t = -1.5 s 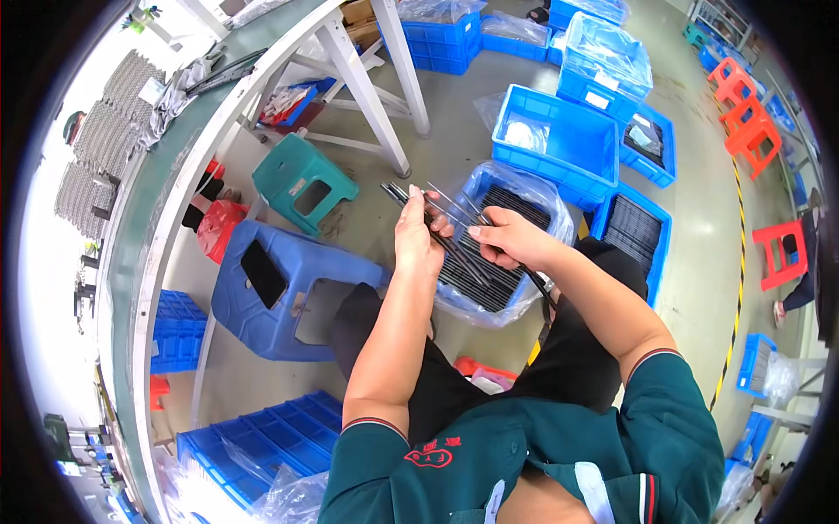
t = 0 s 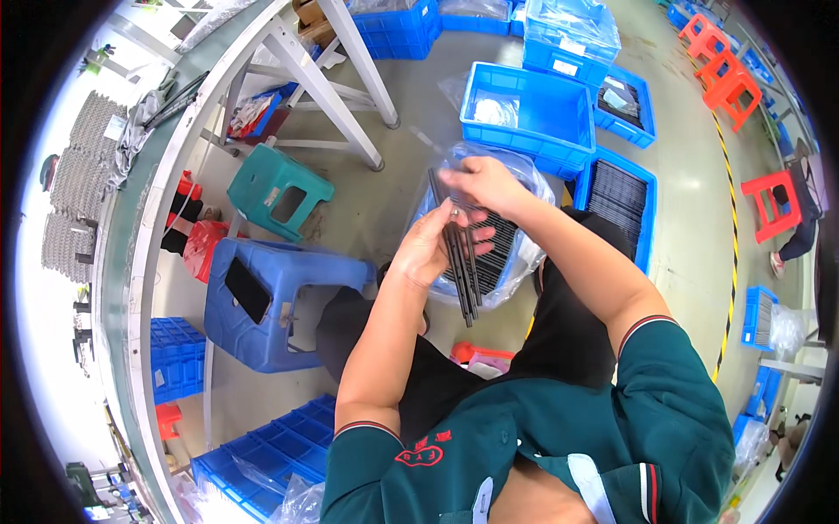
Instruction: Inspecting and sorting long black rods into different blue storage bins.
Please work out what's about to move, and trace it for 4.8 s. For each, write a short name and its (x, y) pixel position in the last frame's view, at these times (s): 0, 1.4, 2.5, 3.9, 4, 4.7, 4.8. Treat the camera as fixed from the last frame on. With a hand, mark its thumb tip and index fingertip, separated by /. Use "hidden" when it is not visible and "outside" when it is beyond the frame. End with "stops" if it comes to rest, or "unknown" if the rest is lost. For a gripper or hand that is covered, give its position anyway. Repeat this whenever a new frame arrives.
bunch of long black rods: (456, 252) (431, 230) (449, 246) (427, 233) stops
left hand: (444, 198)/(460, 224) (423, 184)/(438, 203) (437, 194)/(454, 213) (402, 182)/(421, 191) (402, 182)/(420, 191) (403, 186)/(419, 199) (411, 188)/(426, 202)
right hand: (440, 174)/(462, 188) (435, 197)/(427, 187) (459, 143)/(469, 165) (438, 208)/(426, 180) (438, 207)/(425, 179) (429, 212)/(429, 215) (428, 207)/(431, 217)

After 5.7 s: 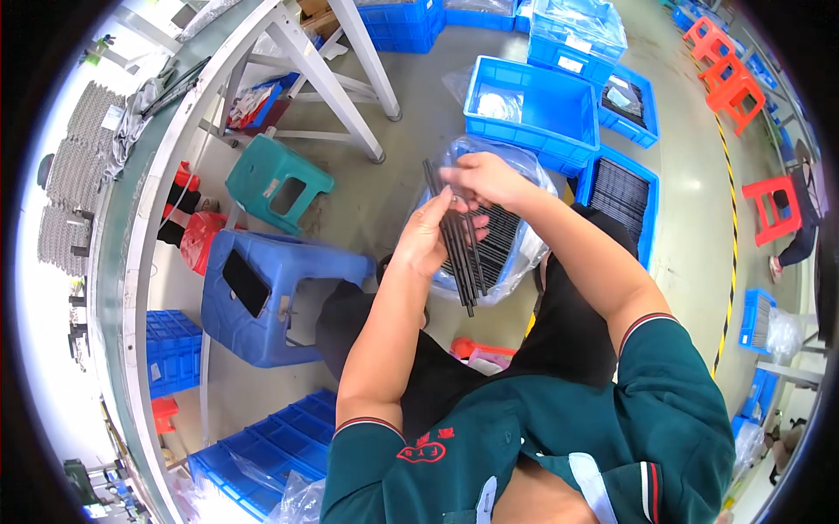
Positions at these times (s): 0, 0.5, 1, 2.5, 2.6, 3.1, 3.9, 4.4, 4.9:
bunch of long black rods: (456, 242) (466, 188) (464, 229) hidden hidden hidden hidden hidden hidden
small metal ring gauge: (455, 198) (422, 178) (358, 193) (342, 213) (339, 214) (326, 220) stops
left hand: (443, 189)/(457, 210) (407, 170)/(422, 188) (338, 188)/(364, 203) (318, 206)/(351, 222) (316, 206)/(349, 223) (302, 212)/(339, 226) stops
right hand: (440, 173)/(458, 187) (455, 124)/(466, 145) (430, 211)/(445, 218) (466, 260)/(468, 255) (466, 261)/(467, 255) (427, 252)/(425, 249) (460, 273)/(463, 269) stops

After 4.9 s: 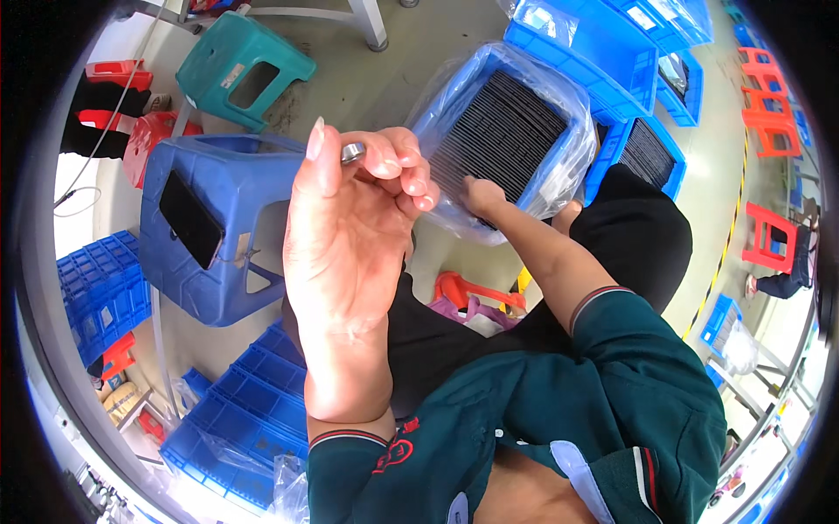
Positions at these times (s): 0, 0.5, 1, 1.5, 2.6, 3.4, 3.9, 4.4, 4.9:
bunch of long black rods: hidden hidden hidden hidden hidden (625, 184) (624, 195) (690, 118) (519, 100)
small metal ring gauge: (353, 152) (432, 88) (420, 103) (462, 110) (433, 144) (453, 142) (457, 169) (478, 111) (333, 85)
left hand: (308, 130)/(383, 177) (404, 65)/(447, 111) (404, 76)/(427, 116) (449, 90)/(469, 119) (425, 130)/(435, 152) (444, 127)/(455, 150) (444, 154)/(460, 181) (466, 92)/(486, 126) (304, 84)/(356, 74)
right hand: (466, 199)/(468, 192) (566, 93)/(569, 87) (596, 252)/(601, 244) (540, 269)/(542, 268) (642, 209)/(649, 200) (636, 189)/(637, 187) (622, 207)/(627, 210) (688, 150)/(687, 153) (537, 149)/(538, 146)

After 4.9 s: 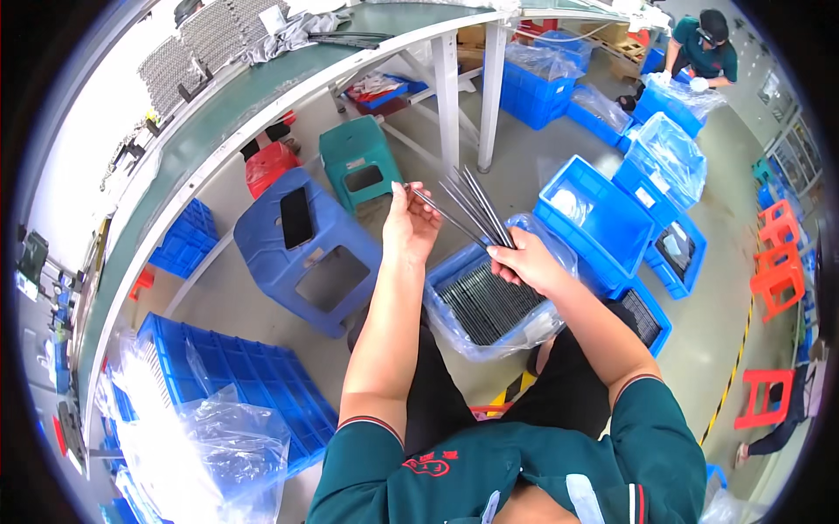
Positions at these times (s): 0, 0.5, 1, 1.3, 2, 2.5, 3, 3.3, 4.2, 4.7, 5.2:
bunch of long black rods: (488, 223) (509, 238) (534, 195) (544, 198) (568, 192) (507, 221) (510, 242) (513, 244) (603, 182) (502, 230) (512, 235)
small metal ring gauge: (408, 190) (452, 210) (496, 233) (521, 246) (502, 234) hidden hidden hidden (509, 255) (476, 226) (444, 201)
left hand: (396, 183)/(419, 190) (445, 189)/(459, 202) (481, 207)/(492, 222) (520, 239)/(522, 261) (497, 223)/(505, 245) (474, 219)/(475, 240) (439, 196)/(455, 208) (473, 205)/(481, 223) (510, 245)/(511, 265) (509, 239)/(512, 259) (436, 194)/(451, 207)
right hand: (492, 251)/(496, 253) (502, 251)/(509, 256) (522, 212)/(526, 214) (531, 197)/(531, 208) (553, 184)/(554, 200) (504, 235)/(511, 241) (501, 253)/(509, 259) (502, 244)/(510, 255) (590, 168)/(588, 184) (494, 232)/(504, 244) (509, 244)/(514, 248)

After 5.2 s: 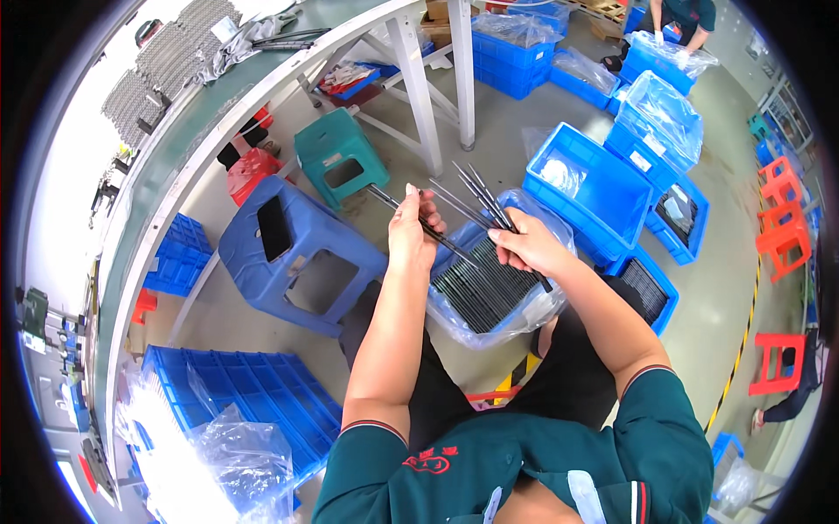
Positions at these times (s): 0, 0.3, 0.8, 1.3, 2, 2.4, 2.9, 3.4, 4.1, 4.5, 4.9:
bunch of long black rods: (496, 221) (494, 230) (492, 237) (485, 237) (489, 223) (501, 230) (494, 267) (494, 262) (440, 231) (449, 236) (469, 243)
small metal ring gauge: (419, 193) hidden hidden hidden hidden hidden hidden (503, 237) hidden hidden hidden
left hand: (410, 186)/(427, 198) (420, 188)/(438, 199) (425, 184)/(442, 199) (420, 185)/(437, 198) (476, 201)/(487, 217) (474, 204)/(485, 224) (511, 242)/(507, 268) (493, 225)/(505, 249) (403, 186)/(425, 192) (428, 190)/(448, 199) (451, 198)/(466, 216)
right hand: (493, 232)/(499, 235) (488, 239)/(499, 243) (483, 238)/(493, 247) (479, 240)/(489, 247) (487, 205)/(491, 224) (503, 187)/(505, 199) (548, 142)/(551, 159) (484, 208)/(491, 224) (489, 235)/(495, 238) (487, 236)/(495, 238) (492, 199)/(499, 208)

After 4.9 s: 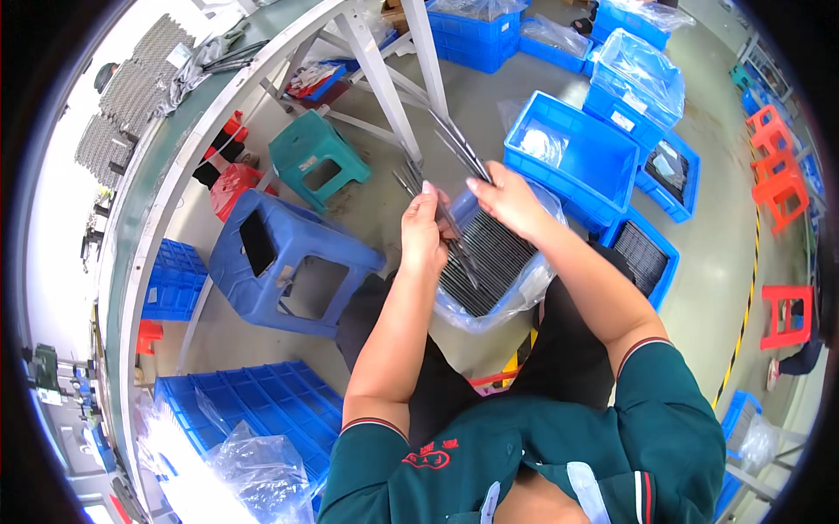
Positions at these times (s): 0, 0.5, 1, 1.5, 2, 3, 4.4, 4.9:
bunch of long black rods: (446, 231) (474, 261) (466, 254) (419, 227) (427, 229) (462, 247) (413, 228) (423, 228)
left hand: (421, 187)/(439, 203) (484, 226)/(488, 252) (455, 203)/(471, 224) (393, 186)/(414, 196) (397, 187)/(417, 195) (451, 199)/(463, 216) (385, 189)/(406, 194) (403, 189)/(422, 193)
right hand: (463, 182)/(472, 190) (534, 115)/(537, 130) (454, 198)/(466, 211) (468, 203)/(471, 207) (460, 222)/(467, 226) (456, 183)/(460, 197) (469, 212)/(467, 215) (465, 222)/(463, 222)

